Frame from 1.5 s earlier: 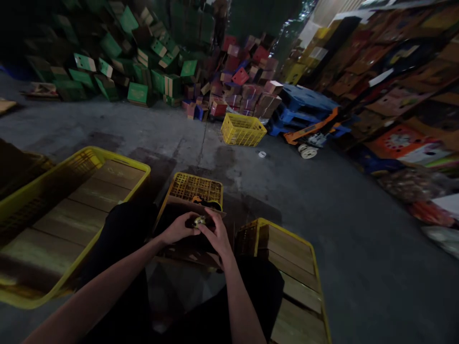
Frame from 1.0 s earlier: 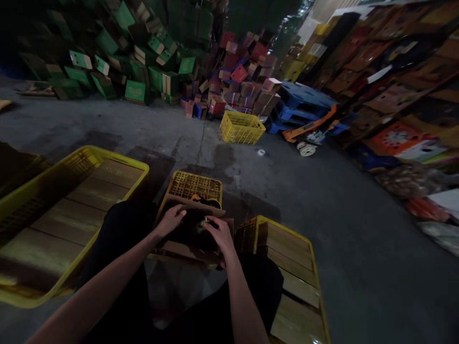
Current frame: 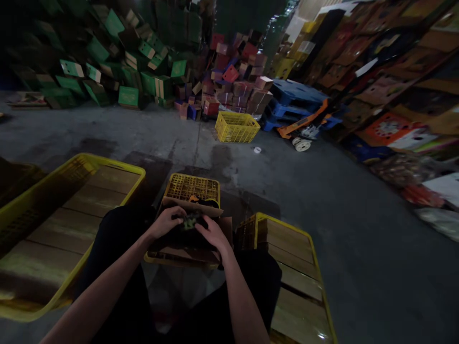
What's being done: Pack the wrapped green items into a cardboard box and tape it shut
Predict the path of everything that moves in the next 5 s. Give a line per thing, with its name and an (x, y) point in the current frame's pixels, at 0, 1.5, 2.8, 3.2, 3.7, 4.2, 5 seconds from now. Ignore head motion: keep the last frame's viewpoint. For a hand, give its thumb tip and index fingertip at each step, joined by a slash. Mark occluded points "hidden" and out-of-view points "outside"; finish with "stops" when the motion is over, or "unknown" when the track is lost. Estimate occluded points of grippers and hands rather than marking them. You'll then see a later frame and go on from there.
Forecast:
wrapped green item: (190, 222) (197, 218) (197, 214) (198, 221) (194, 229) stops
left hand: (182, 220)/(186, 217) (190, 211)/(191, 216) (191, 213)/(194, 207) (189, 221)/(194, 213) (183, 223)/(186, 230) (180, 221)/(183, 228) (181, 224)/(178, 228)
right hand: (197, 225)/(196, 216) (208, 214)/(204, 215) (200, 225)/(205, 209) unknown

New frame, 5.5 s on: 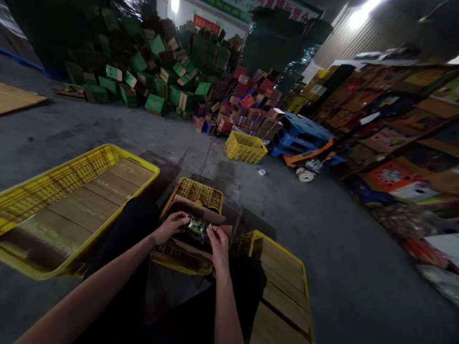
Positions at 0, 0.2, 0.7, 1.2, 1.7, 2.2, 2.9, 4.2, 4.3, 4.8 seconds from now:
left hand: (189, 218)/(190, 218) (192, 222)/(195, 222) (190, 217)/(193, 221) (190, 220)/(190, 220) (190, 222)/(194, 214) (190, 219)/(190, 223) (191, 223)/(193, 223) (191, 220)/(194, 217) (191, 220)/(195, 218) (193, 234)/(197, 211)
right hand: (209, 228)/(207, 228) (210, 229)/(207, 230) (209, 228)/(206, 227) (205, 231)/(210, 217) (208, 229)/(206, 223) (210, 227)/(208, 225) (211, 228)/(210, 225) (205, 228)/(202, 224) (206, 227)/(202, 226) (210, 227)/(206, 229)

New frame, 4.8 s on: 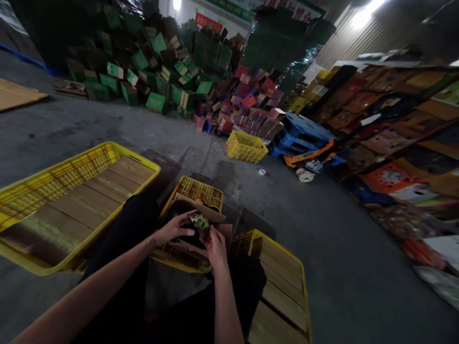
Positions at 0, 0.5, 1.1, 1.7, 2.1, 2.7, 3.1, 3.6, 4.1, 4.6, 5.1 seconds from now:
wrapped green item: (201, 224) (191, 220) (200, 226) (198, 224) (199, 223) (196, 226) (198, 221) (196, 223) (193, 223) (196, 226) (195, 228)
left hand: (194, 232)/(198, 210) (193, 226)/(195, 217) (194, 232)/(197, 219) (192, 225)/(192, 225) (192, 224)/(192, 225) (189, 220)/(189, 221) (189, 220)/(192, 215) (192, 228)/(196, 222) (191, 225)/(193, 218) (191, 228)/(192, 216) (190, 219)/(191, 224)
right hand: (211, 225)/(207, 228) (203, 226)/(201, 223) (210, 226)/(208, 227) (209, 226)/(209, 223) (206, 228)/(208, 221) (200, 231)/(200, 230) (206, 228)/(205, 229) (206, 227)/(205, 228) (202, 230)/(202, 221) (208, 228)/(205, 225) (205, 227)/(203, 224)

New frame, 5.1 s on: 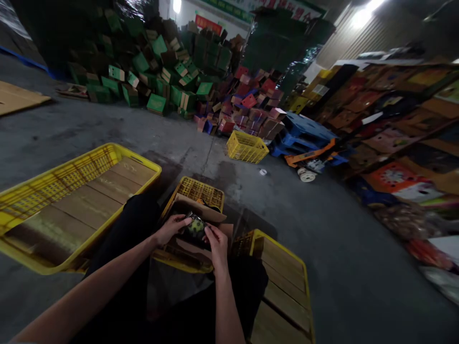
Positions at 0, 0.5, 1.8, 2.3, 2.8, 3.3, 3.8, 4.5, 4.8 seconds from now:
left hand: (192, 219)/(192, 224) (191, 222)/(195, 218) (194, 230)/(196, 219) (193, 231)/(198, 221) (194, 232)/(200, 222) (194, 235)/(198, 221) (192, 227)/(196, 222) (190, 218)/(194, 216) (190, 219)/(193, 213)

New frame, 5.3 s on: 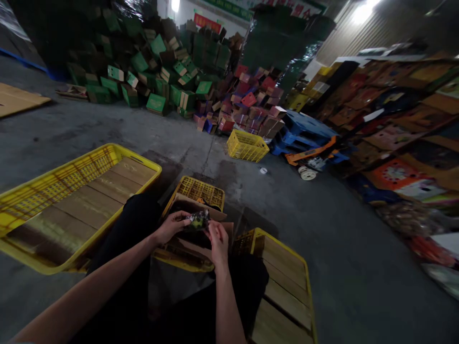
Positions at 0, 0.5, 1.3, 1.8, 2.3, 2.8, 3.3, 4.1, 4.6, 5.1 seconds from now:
wrapped green item: (199, 221) (198, 223) (197, 227) (198, 229) (199, 227) (197, 225) (198, 229) (195, 227) (196, 226) (208, 225)
left hand: (190, 221)/(192, 216) (193, 226)/(197, 219) (193, 228)/(195, 222) (193, 232)/(198, 217) (190, 225)/(196, 215) (192, 229)/(195, 217) (193, 234)/(195, 221) (192, 230)/(194, 220) (191, 227)/(193, 219) (180, 219)/(182, 210)
right hand: (211, 225)/(208, 222) (209, 229)/(209, 222) (203, 231)/(202, 226) (208, 232)/(207, 231) (209, 233)/(207, 231) (207, 234)/(205, 227) (205, 228)/(207, 217) (203, 230)/(204, 218) (201, 232)/(202, 220) (209, 230)/(211, 222)

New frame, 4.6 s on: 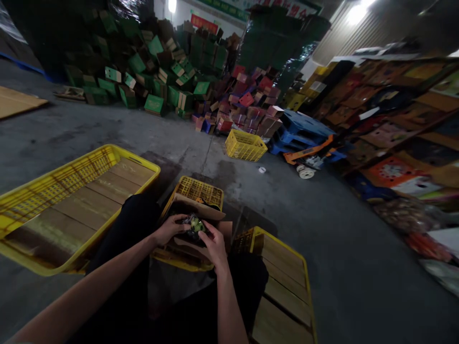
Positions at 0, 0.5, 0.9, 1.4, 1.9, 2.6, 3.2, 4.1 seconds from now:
wrapped green item: (195, 226) (207, 224) (208, 230) (209, 233) hidden hidden hidden hidden
wrapped green item: hidden hidden (174, 216) (174, 216) (182, 218) (197, 222) (198, 223) (196, 226)
left hand: (190, 226)/(192, 218) (179, 218)/(181, 210) (175, 234)/(180, 232) (171, 231)/(178, 231) unknown
right hand: (200, 231)/(202, 220) (209, 229)/(211, 222) (212, 230)/(213, 223) (214, 230)/(213, 223) (212, 229)/(209, 223) (199, 228)/(200, 220) (207, 226)/(206, 222) (208, 225)/(206, 222)

